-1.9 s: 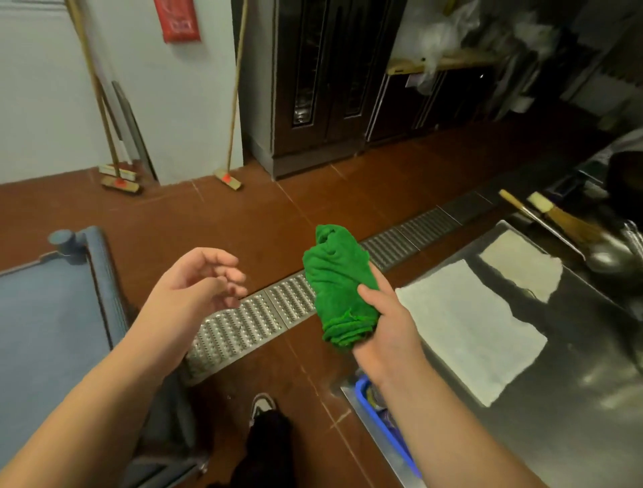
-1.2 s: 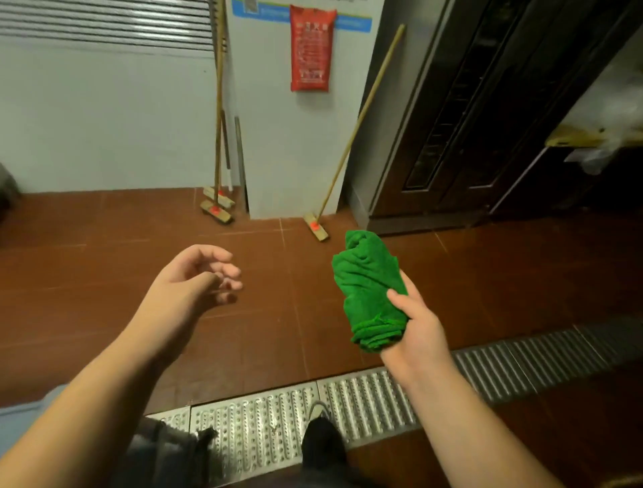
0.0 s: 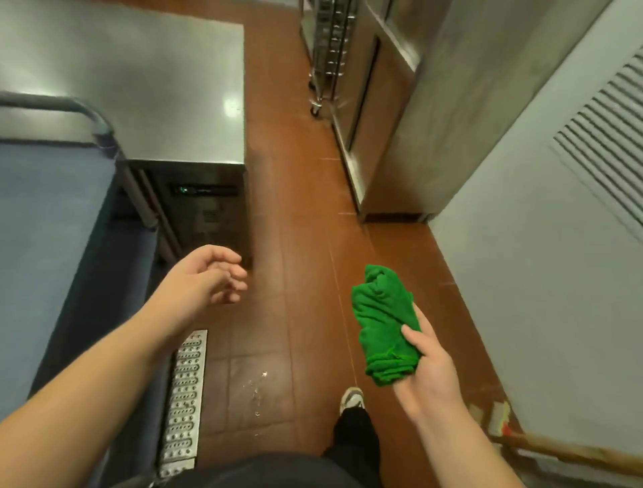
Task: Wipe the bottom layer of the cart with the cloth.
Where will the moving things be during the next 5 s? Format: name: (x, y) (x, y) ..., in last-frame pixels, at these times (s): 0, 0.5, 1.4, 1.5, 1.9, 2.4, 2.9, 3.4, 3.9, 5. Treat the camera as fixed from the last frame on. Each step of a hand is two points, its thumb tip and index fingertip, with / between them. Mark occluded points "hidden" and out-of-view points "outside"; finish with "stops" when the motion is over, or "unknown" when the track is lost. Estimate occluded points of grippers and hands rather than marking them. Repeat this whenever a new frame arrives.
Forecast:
green cloth: (385, 324) (270, 223) (175, 243) (182, 243) (187, 297) (146, 301) (140, 283) (145, 285) (145, 289) (135, 376)
left hand: (224, 279)/(240, 262) (161, 286)/(160, 268) (135, 324)/(123, 318) (153, 315)/(142, 309) (171, 347)/(166, 345) (149, 369)/(145, 366) (148, 353)/(144, 350) (159, 377)/(154, 375) (163, 399)/(150, 400) (166, 401)/(155, 400)
right hand: (400, 331)/(400, 300) (280, 217)/(262, 205) (178, 232)/(156, 236) (183, 234)/(163, 239) (189, 290)/(176, 292) (148, 298)/(138, 294) (150, 283)/(135, 276) (157, 287)/(142, 279) (160, 290)/(144, 282) (150, 374)/(130, 371)

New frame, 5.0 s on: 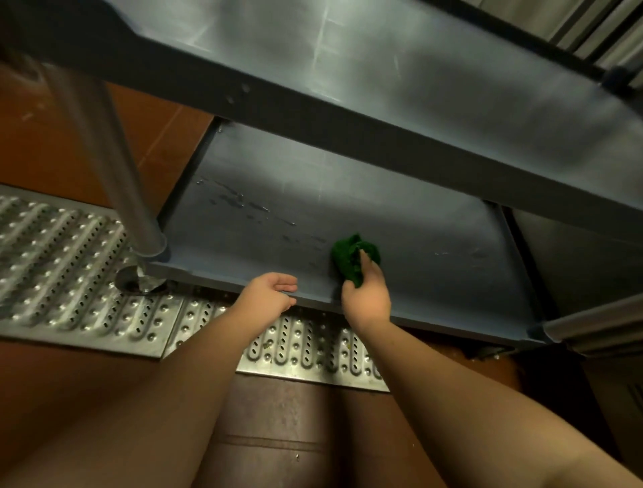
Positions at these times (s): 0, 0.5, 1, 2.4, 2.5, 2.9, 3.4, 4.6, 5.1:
green cloth: (353, 258) (368, 250) (476, 263) (329, 247) (316, 245) (231, 232) (345, 259) (476, 273) (470, 272)
left hand: (289, 306)/(298, 285) (262, 278)/(272, 262) (338, 277)/(339, 265) (233, 293)/(234, 273) (230, 294)/(232, 274) (190, 282)/(207, 273) (216, 318)/(231, 302) (302, 293)/(305, 296) (241, 286)/(242, 278)
right hand: (350, 281)/(362, 251) (380, 265)/(386, 239) (484, 278)/(491, 261) (319, 268)/(338, 243) (305, 266)/(325, 240) (227, 260)/(236, 225) (360, 280)/(360, 248) (458, 293)/(478, 273) (454, 292)/(474, 270)

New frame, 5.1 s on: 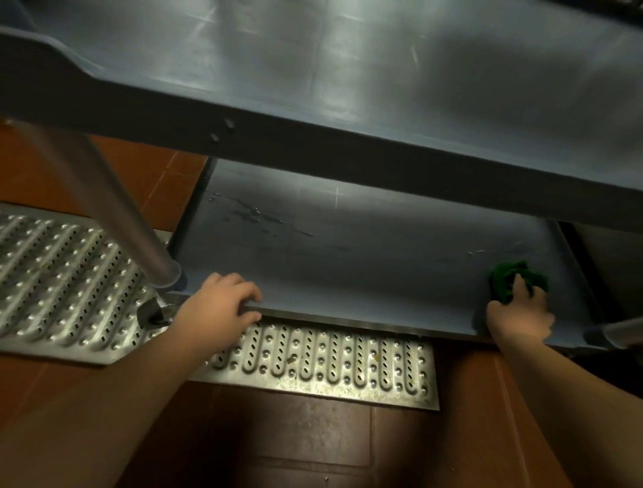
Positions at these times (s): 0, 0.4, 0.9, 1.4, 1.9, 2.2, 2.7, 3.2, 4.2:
green cloth: (516, 281) (458, 266) (316, 240) (276, 228) (235, 174) (219, 178) (199, 257) (272, 197) (218, 251)
left hand: (262, 306)/(262, 298) (257, 298)/(261, 300) (256, 299)/(260, 299) (200, 297)/(215, 292) (186, 291)/(179, 306) (185, 306)/(184, 302) (197, 317)/(189, 305) (203, 327)/(216, 298) (183, 327)/(195, 312)
right hand: (498, 304)/(521, 278) (441, 287)/(460, 261) (307, 270)/(317, 235) (288, 253)/(290, 214) (239, 201)/(246, 171) (215, 210)/(211, 178) (216, 275)/(189, 243) (276, 231)/(275, 192) (217, 290)/(206, 250)

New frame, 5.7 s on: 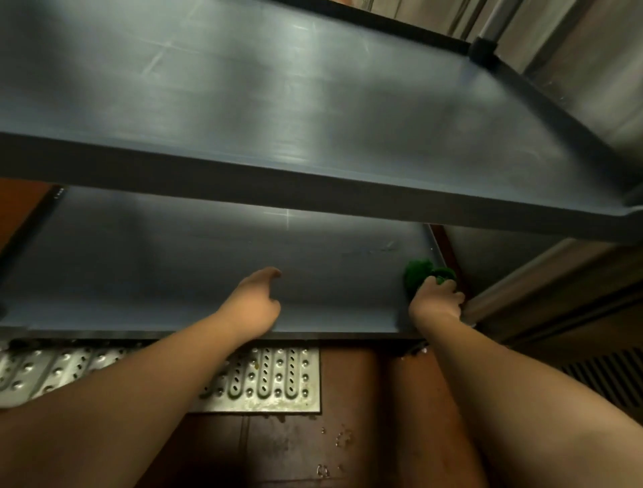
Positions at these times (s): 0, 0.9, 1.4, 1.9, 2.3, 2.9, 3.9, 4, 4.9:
green cloth: (425, 277) (132, 261) (219, 241) (380, 248) (387, 246) (410, 242) (408, 284) (399, 281) (205, 261)
left hand: (271, 297)/(280, 268) (47, 313)/(60, 275) (185, 281)/(191, 254) (281, 284)/(283, 256) (279, 284)/(282, 253) (331, 323)/(321, 284) (236, 322)/(240, 281) (206, 322)/(204, 281) (93, 320)/(107, 278)
right hand: (425, 297)/(435, 284) (117, 299)/(125, 259) (228, 262)/(215, 244) (385, 265)/(377, 248) (390, 261)/(386, 245) (424, 250)/(433, 244) (394, 300)/(416, 276) (389, 299)/(408, 274) (192, 291)/(211, 254)

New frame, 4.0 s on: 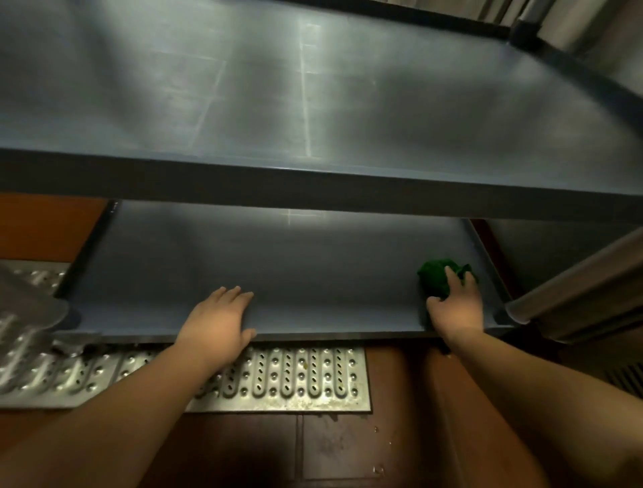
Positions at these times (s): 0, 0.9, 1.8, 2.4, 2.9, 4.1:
green cloth: (442, 278) (252, 267) (281, 261) (444, 265) (286, 258) hidden
left hand: (257, 326)/(251, 286) (156, 328)/(164, 287) (205, 313)/(208, 273) (307, 311)/(312, 273) (192, 301)/(196, 259) unknown
right hand: (433, 297)/(450, 270) (241, 296)/(256, 259) (293, 282)/(282, 252) (447, 285)/(452, 258) (287, 282)/(287, 252) unknown

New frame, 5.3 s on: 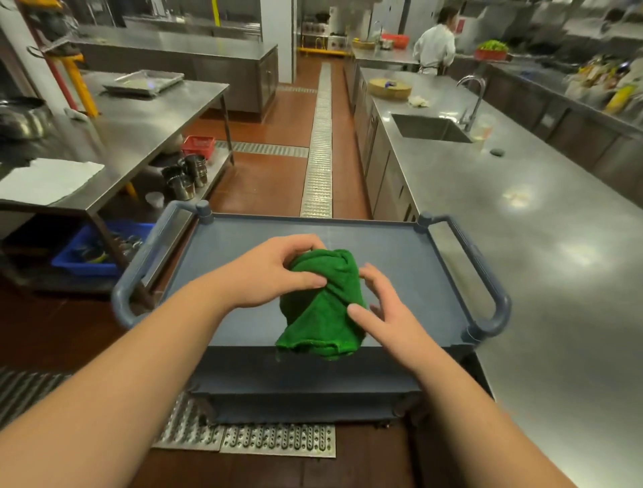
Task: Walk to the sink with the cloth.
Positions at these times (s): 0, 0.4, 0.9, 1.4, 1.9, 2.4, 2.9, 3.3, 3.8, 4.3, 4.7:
green cloth: (321, 304) (309, 311) (281, 305) (174, 368) outside outside outside outside (59, 151) (166, 123) (212, 103)
left hand: (324, 278)/(327, 269) (314, 269)/(324, 264) (254, 264)/(254, 257) (127, 353)/(115, 330) outside outside outside outside (40, 121)/(42, 121) (149, 102)/(150, 99) (203, 84)/(205, 84)
right hand: (344, 305)/(347, 268) (343, 292)/(330, 277) (316, 269)/(309, 267) (159, 289)/(151, 279) outside outside outside outside (94, 132)/(94, 134) (202, 117)/(195, 119) (241, 100)/(237, 100)

